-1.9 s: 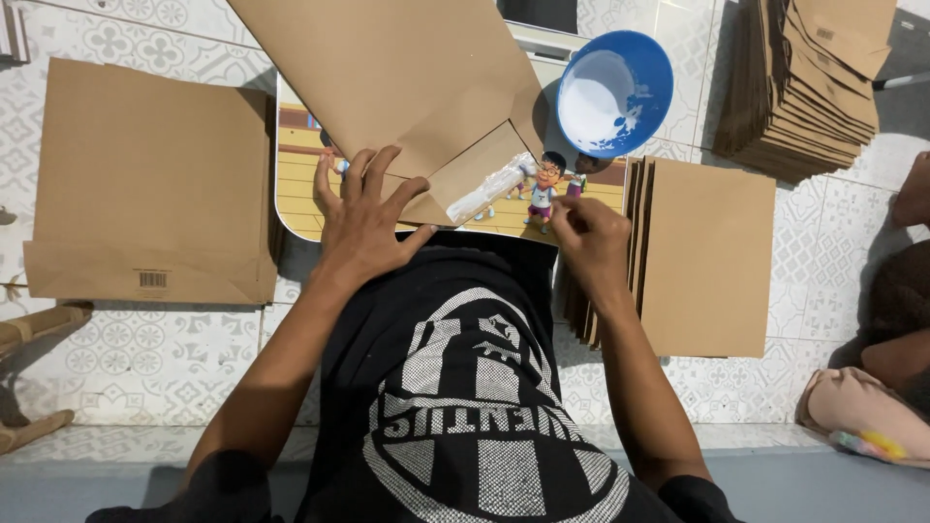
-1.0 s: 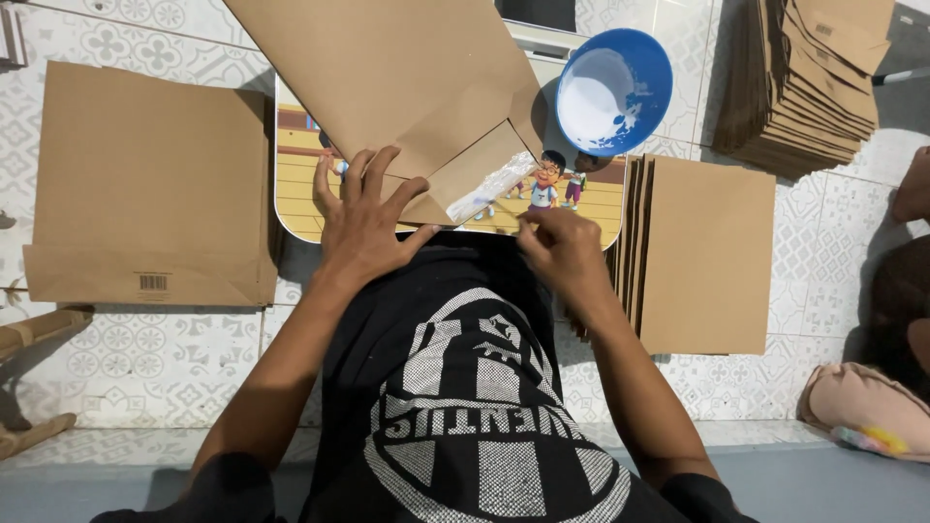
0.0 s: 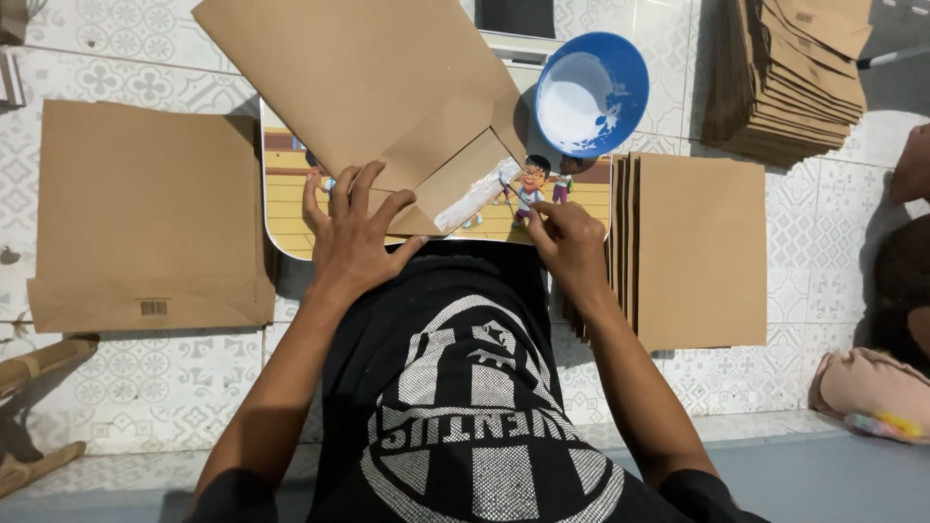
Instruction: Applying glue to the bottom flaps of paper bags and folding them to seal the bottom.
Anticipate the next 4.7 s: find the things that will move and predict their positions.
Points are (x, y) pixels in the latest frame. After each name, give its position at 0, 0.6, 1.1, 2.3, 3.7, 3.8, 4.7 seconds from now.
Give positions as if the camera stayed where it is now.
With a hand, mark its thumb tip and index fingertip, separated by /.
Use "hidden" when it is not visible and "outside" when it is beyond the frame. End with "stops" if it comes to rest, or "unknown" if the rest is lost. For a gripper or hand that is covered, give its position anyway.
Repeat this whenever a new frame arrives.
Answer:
brown paper bag: (371, 90) (370, 89) (369, 93) (344, 85) (320, 105) stops
thin glue brush: (522, 199) (510, 209) (526, 203) (602, 147) (459, 218) (454, 222) (445, 220)
left hand: (423, 235)/(409, 201) (422, 236)/(409, 200) (422, 240)/(408, 203) (373, 206)/(380, 209) (406, 232)/(387, 198) (392, 219)/(384, 198) (381, 202)/(377, 199)
right hand: (532, 213)/(529, 208) (523, 225)/(521, 218) (543, 216)/(538, 211) (611, 153)/(615, 149) (483, 229)/(480, 222) (477, 231)/(474, 227) (468, 227)/(464, 226)

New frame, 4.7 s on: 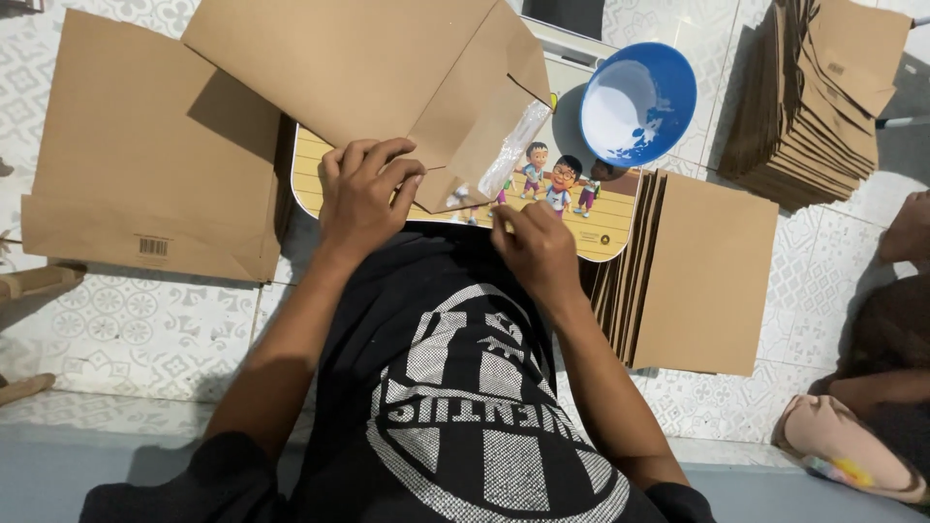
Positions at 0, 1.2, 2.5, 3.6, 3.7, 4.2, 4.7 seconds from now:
brown paper bag: (378, 70) (376, 71) (394, 57) (396, 50) (395, 52) (391, 50) (402, 46)
thin glue brush: (481, 203) (485, 205) (483, 213) (485, 213) (468, 218) (465, 221) (493, 215)
left hand: (420, 175)/(417, 171) (418, 176)/(417, 170) (435, 201)/(428, 165) (433, 198)/(426, 165) (430, 194)/(426, 165) (429, 187)/(424, 164) (434, 183)/(428, 163)
right hand: (502, 214)/(500, 213) (510, 215)/(503, 214) (501, 227)/(498, 224) (499, 228)/(498, 226) (482, 231)/(482, 231) (481, 233)/(479, 233) (506, 233)/(506, 231)

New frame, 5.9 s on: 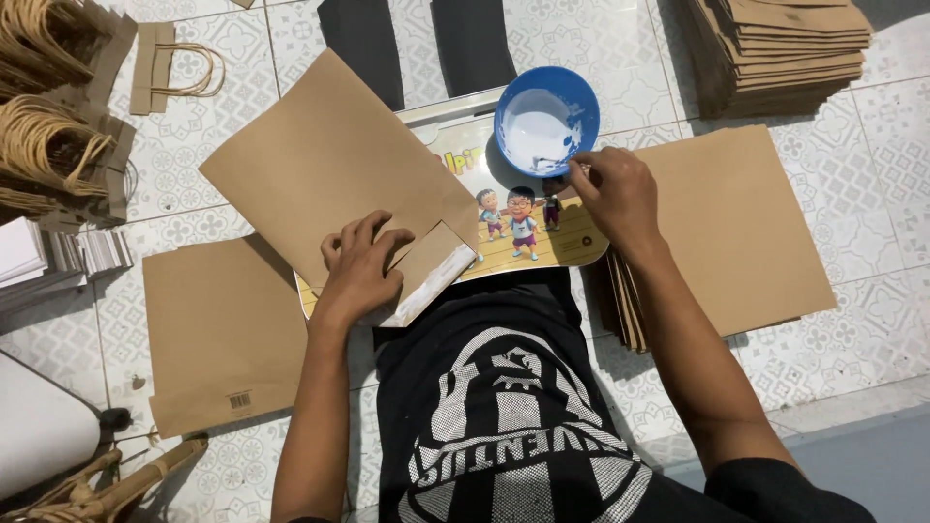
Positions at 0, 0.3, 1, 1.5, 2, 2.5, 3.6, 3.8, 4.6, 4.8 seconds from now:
brown paper bag: (340, 186) (341, 190) (343, 195) (345, 208) (346, 207) (346, 208) (342, 207) (342, 207) (345, 197) (345, 197)
thin glue brush: (559, 161) (569, 155) (486, 248) (488, 244) (490, 254) (487, 262) (486, 275) (484, 275) (483, 279) (491, 255)
left hand: (393, 277)/(410, 238) (422, 243)/(429, 212) (395, 258)/(430, 238) (400, 255)/(427, 242) (402, 255)/(428, 239) (402, 257)/(428, 239) (412, 262)/(424, 240) (408, 261)/(424, 243) (408, 258)/(423, 250) (408, 258)/(424, 251)
right hand: (574, 166)/(576, 163) (589, 160)/(589, 159) (507, 249)/(502, 246) (506, 244)/(505, 242) (506, 255)/(505, 250) (509, 259)/(506, 256) (509, 279)/(505, 274) (507, 280)/(504, 276) (504, 284)/(502, 279) (514, 264)/(512, 258)

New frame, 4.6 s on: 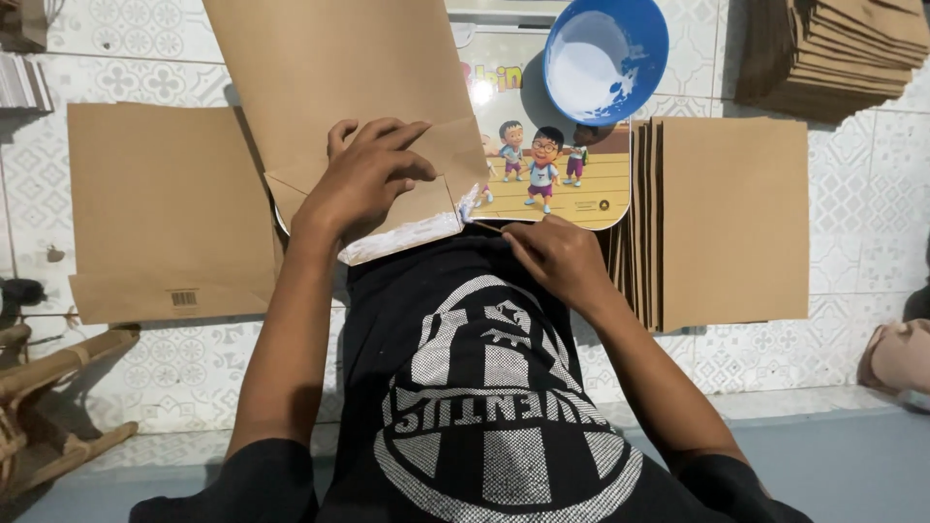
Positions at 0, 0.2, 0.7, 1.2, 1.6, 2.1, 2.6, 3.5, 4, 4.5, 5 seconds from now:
brown paper bag: (352, 94) (352, 95) (353, 93) (354, 99) (353, 98) (353, 100) (351, 100) (353, 101) (355, 86) (402, 70) (399, 65)
thin glue brush: (490, 227) (504, 202) (499, 209) (490, 226) (500, 211) (499, 205) (476, 215) (498, 200) (560, 162) (595, 111) (584, 120)
left hand: (413, 187)/(432, 180) (413, 186)/(432, 182) (415, 188)/(430, 183) (415, 188)/(430, 183) (414, 189)/(429, 186) (415, 190)/(428, 188) (413, 190)/(428, 186) (411, 191)/(428, 186) (411, 182)/(434, 182) (427, 161)/(437, 129) (327, 220)/(352, 148)
right hand: (512, 236)/(510, 231) (527, 217)/(525, 211) (525, 221)/(522, 218) (515, 236)/(514, 235) (523, 220)/(520, 216) (520, 215)/(520, 212) (498, 225)/(497, 218) (521, 209)/(520, 206) (575, 170)/(581, 175) (606, 109)/(613, 95) (508, 201)/(495, 156)

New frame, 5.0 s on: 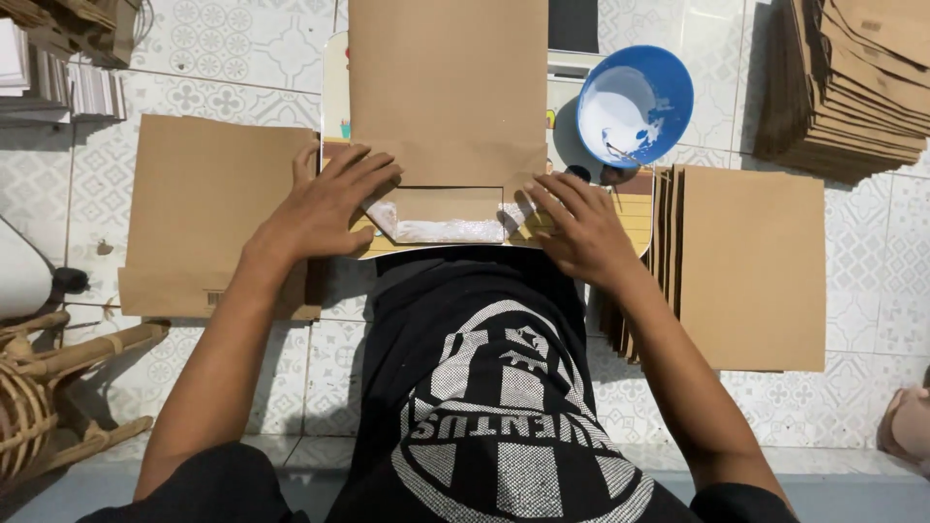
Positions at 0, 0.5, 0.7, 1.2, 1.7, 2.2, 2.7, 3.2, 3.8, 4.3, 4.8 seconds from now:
brown paper bag: (448, 99) (446, 98) (445, 84) (443, 88) (442, 86) (441, 82) (440, 75) (445, 86) stops
left hand: (366, 233)/(397, 169) (371, 226)/(387, 158) (378, 225)/(385, 154) (374, 210)/(359, 128) (369, 205)/(372, 136) (438, 189)/(429, 126) (511, 213)/(511, 131) (410, 149)/(411, 102) (437, 104)/(444, 125) (450, 123)/(449, 168) (430, 121)/(431, 170)
right hand: (536, 228)/(528, 185) (496, 214)/(506, 168) (459, 184)/(459, 141) (366, 171)/(357, 116) (430, 152)/(449, 94) (458, 146)/(475, 92) (468, 152)/(470, 97) (462, 146)/(474, 92) (472, 102)/(468, 103) (454, 129)/(452, 166) (496, 125)/(490, 164)

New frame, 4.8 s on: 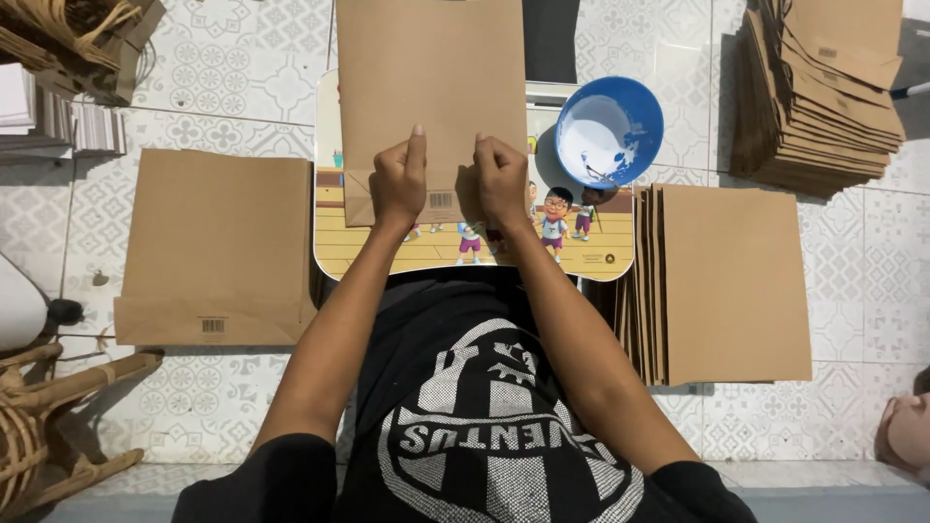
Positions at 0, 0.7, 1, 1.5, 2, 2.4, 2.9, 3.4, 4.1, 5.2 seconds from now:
brown paper bag: (433, 106) (433, 104) (431, 100) (432, 98) (413, 116) (414, 116) (416, 116) (421, 115) (435, 138) (318, 157)
left hand: (418, 135)/(421, 181) (427, 141)/(423, 137) (395, 158)/(405, 139) (396, 148)/(396, 140) (388, 236)/(380, 223) (371, 242)/(360, 239) (376, 247)/(361, 224) (373, 238)/(354, 242) (430, 246)/(451, 240) (325, 270)/(314, 252)
right hand: (480, 137)/(477, 174) (443, 148)/(456, 125) (454, 160)/(469, 132) (478, 159)/(479, 118) (459, 161)/(455, 149) (460, 171)/(465, 156) (464, 171)/(468, 152) (474, 171)/(475, 148) (481, 97)/(488, 75) (326, 52)/(325, 33)

